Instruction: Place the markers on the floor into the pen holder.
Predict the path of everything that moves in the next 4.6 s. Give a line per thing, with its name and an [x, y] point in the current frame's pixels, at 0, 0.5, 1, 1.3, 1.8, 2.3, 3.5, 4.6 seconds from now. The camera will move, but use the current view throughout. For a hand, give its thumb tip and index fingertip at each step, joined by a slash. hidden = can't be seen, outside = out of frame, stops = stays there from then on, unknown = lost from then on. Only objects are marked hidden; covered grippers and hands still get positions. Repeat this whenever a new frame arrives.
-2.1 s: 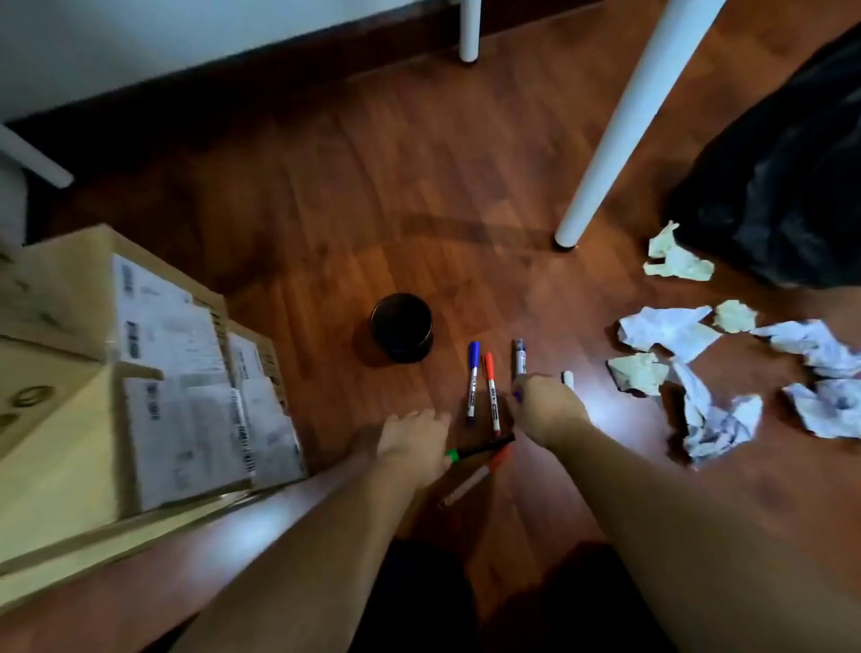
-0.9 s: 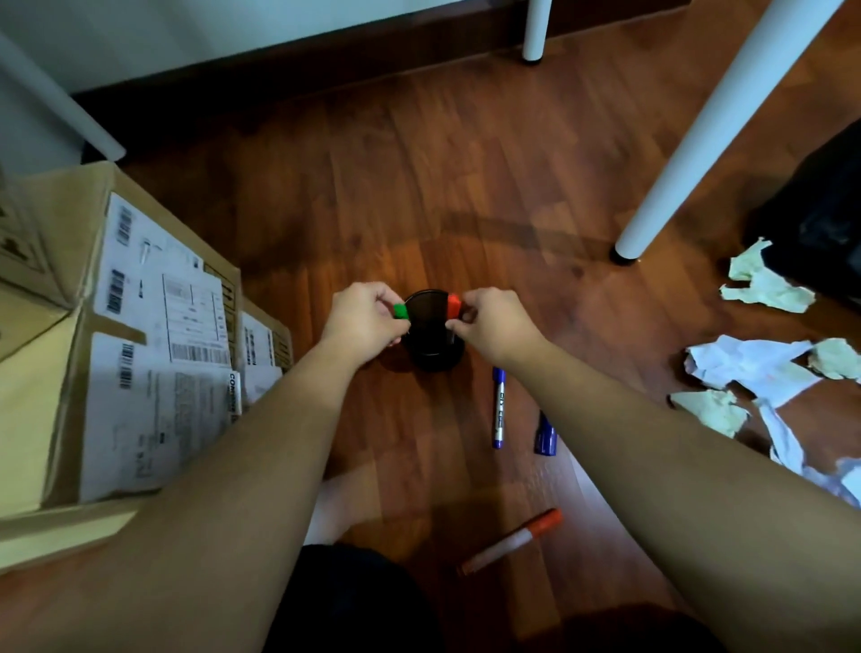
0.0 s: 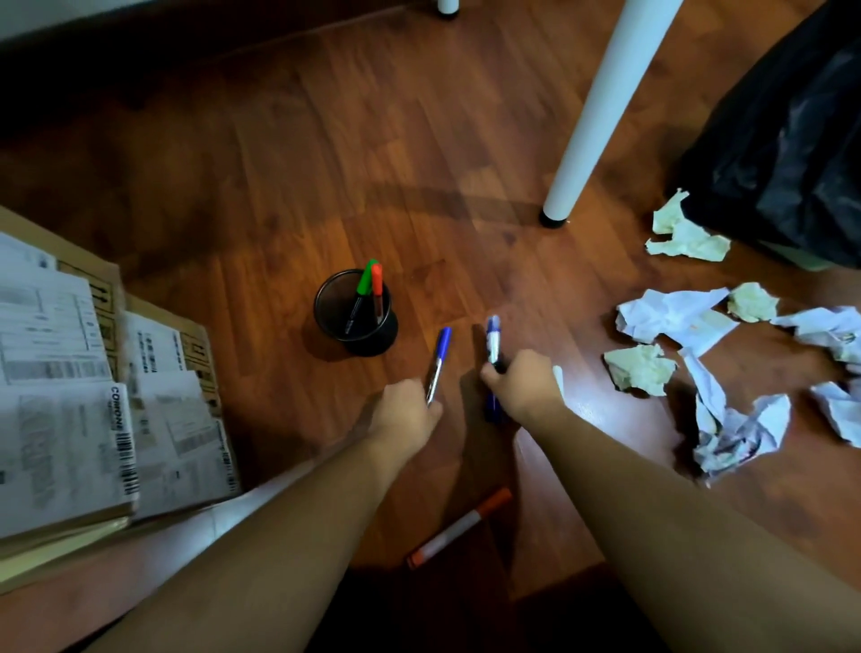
thin blue-capped marker: [439, 364] [289, 232] [332, 302] [449, 249] stops
thick dark blue marker: [494, 364] [393, 234] [459, 268] stops
thick orange-capped marker: [460, 526] [460, 526] [460, 526] [460, 526] [460, 526] [460, 526] [420, 280] outside
white highlighter with lime tip: [558, 381] [558, 381] [558, 381] [558, 381] [558, 381] [553, 382] [477, 252] outside
black mesh pen holder: [357, 312] [357, 312] [357, 312] [394, 307] [452, 294] [452, 294] [452, 294] hidden
left hand: [437, 397]/[425, 400] [329, 261]/[330, 269] [333, 313]/[312, 291] [368, 304]/[363, 284] [472, 398]/[437, 378] [501, 520]/[484, 474] [425, 282]/[420, 282] unknown
right hand: [488, 361]/[498, 376] [386, 247]/[392, 243] [386, 311]/[396, 292] [419, 299]/[420, 288] [537, 317]/[549, 334] [549, 389]/[563, 386] [473, 220]/[471, 200] unknown

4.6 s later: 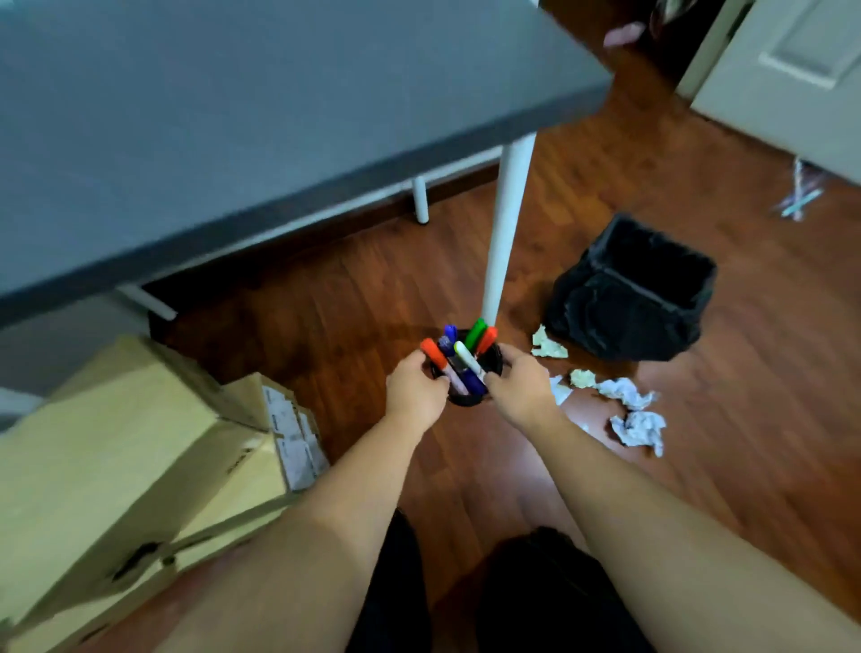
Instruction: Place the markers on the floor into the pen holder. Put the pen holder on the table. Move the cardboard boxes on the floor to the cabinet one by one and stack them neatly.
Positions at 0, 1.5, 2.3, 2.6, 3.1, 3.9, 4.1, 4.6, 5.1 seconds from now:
black mesh pen holder: [468, 373] outside outside outside outside stops
plain PICO cardboard box: [101, 478] [101, 478] [101, 478] [101, 478] [101, 478] [101, 478] [101, 478] [101, 478] [97, 455]
left hand: [445, 377]/[446, 360] outside outside outside outside outside outside outside [15, 583]/outside
right hand: [489, 377]/[479, 361] outside outside outside outside outside outside outside [153, 446]/[205, 409]

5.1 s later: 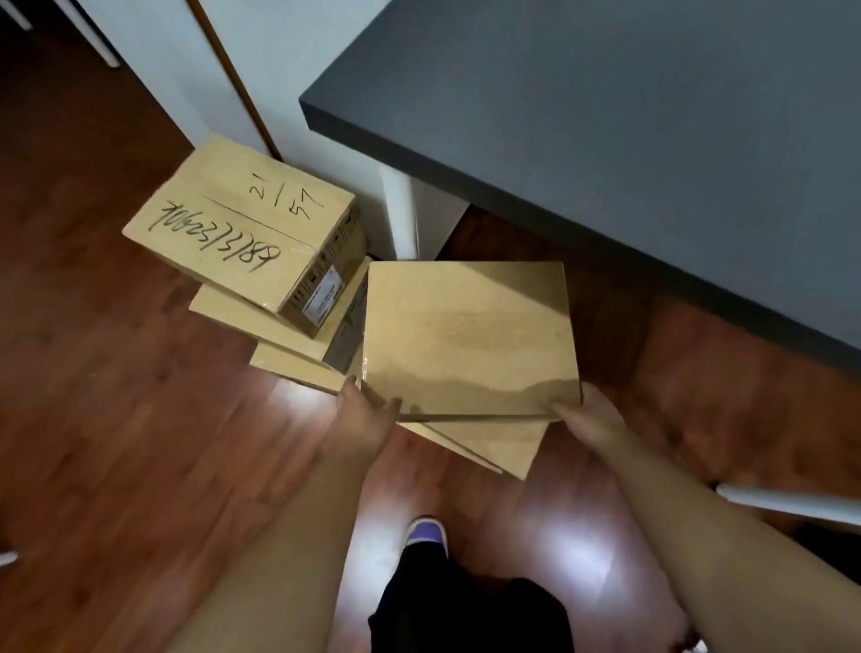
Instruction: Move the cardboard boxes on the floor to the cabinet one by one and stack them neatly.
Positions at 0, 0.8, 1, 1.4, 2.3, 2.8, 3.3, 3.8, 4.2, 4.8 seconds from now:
plain PICO cardboard box: [468, 339] [246, 531] outside hidden outside outside outside outside outside outside
left hand: [399, 400]/[362, 382] outside unknown
right hand: [538, 397]/[566, 389] [392, 400]/[421, 415] unknown

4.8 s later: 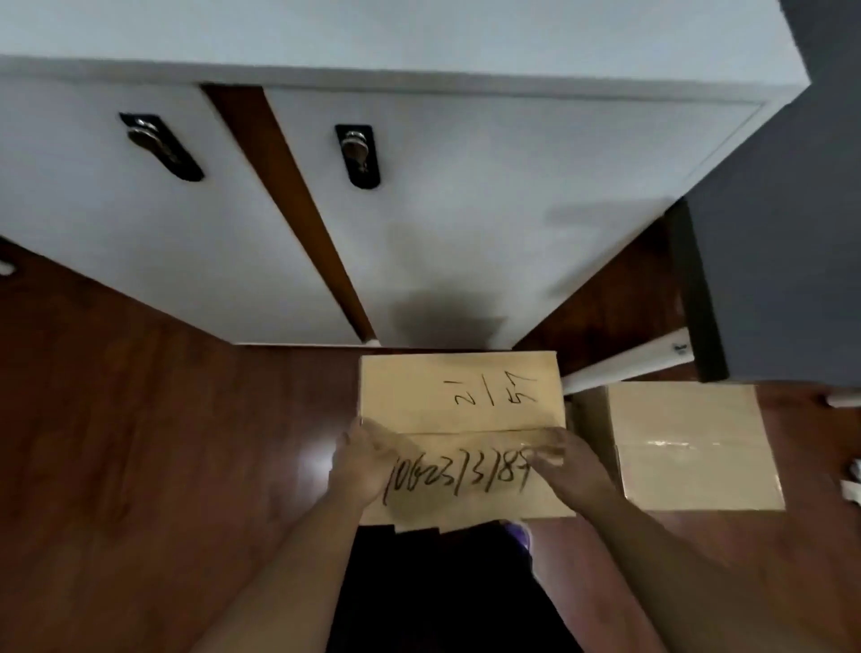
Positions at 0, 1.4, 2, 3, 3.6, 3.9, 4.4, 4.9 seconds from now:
cardboard box with handwritten numbers: [464, 438] outside outside outside outside stops

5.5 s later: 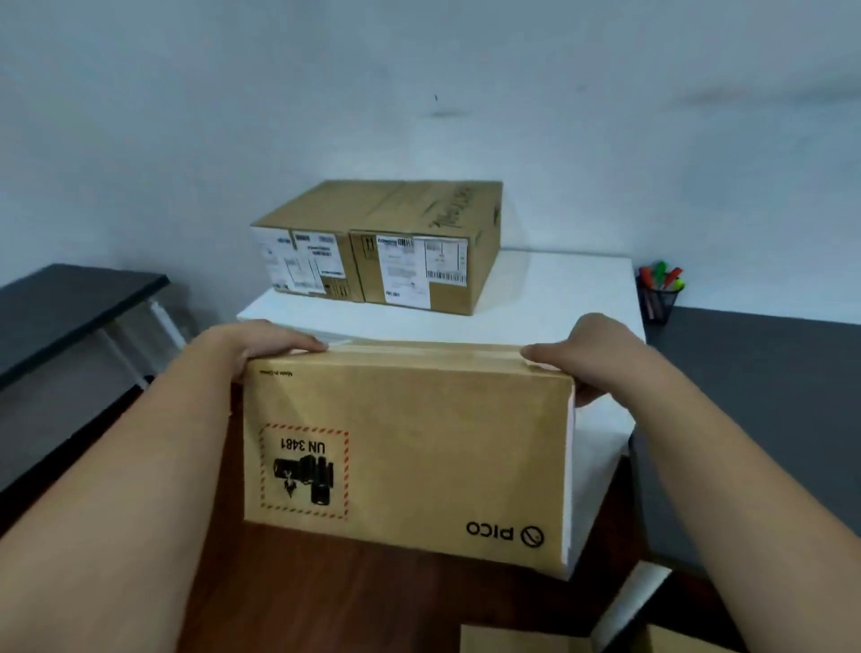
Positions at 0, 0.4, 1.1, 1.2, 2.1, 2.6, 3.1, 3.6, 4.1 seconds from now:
plain PICO cardboard box: [410, 451] [506, 338] [550, 310] [554, 307] [567, 270] [588, 275] stops
plain PICO cardboard box: [522, 640] [522, 640] [522, 640] [522, 640] [522, 640] [522, 640] [522, 640] outside [457, 592]
left hand: [337, 349]/[304, 353] [423, 275]/[389, 287] [511, 296]/[525, 266] [516, 297]/[534, 256] [539, 246]/[544, 217] [495, 434]/[483, 402] outside outside [386, 554]/[352, 564]
right hand: [526, 354]/[563, 370] [631, 272]/[645, 290] [545, 303]/[592, 267] [555, 302]/[590, 264] [593, 252]/[597, 233] [555, 468]/[551, 444] outside outside [504, 558]/[541, 567]

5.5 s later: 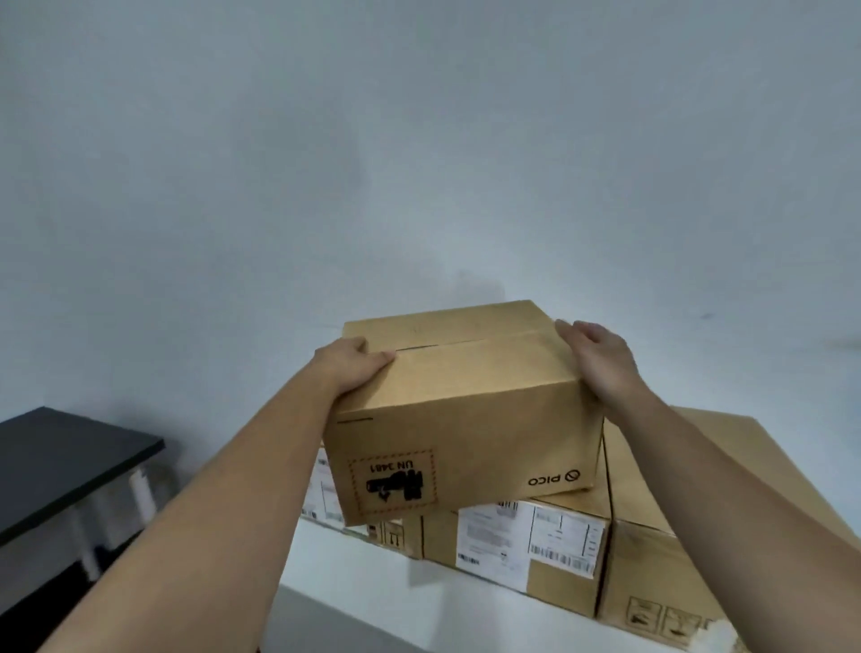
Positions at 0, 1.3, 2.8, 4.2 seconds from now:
plain PICO cardboard box: [460, 408] [385, 374] hidden hidden
left hand: [395, 345]/[362, 339] [363, 330]/[334, 334] unknown
right hand: [561, 320]/[563, 329] [402, 351]/[418, 335] unknown

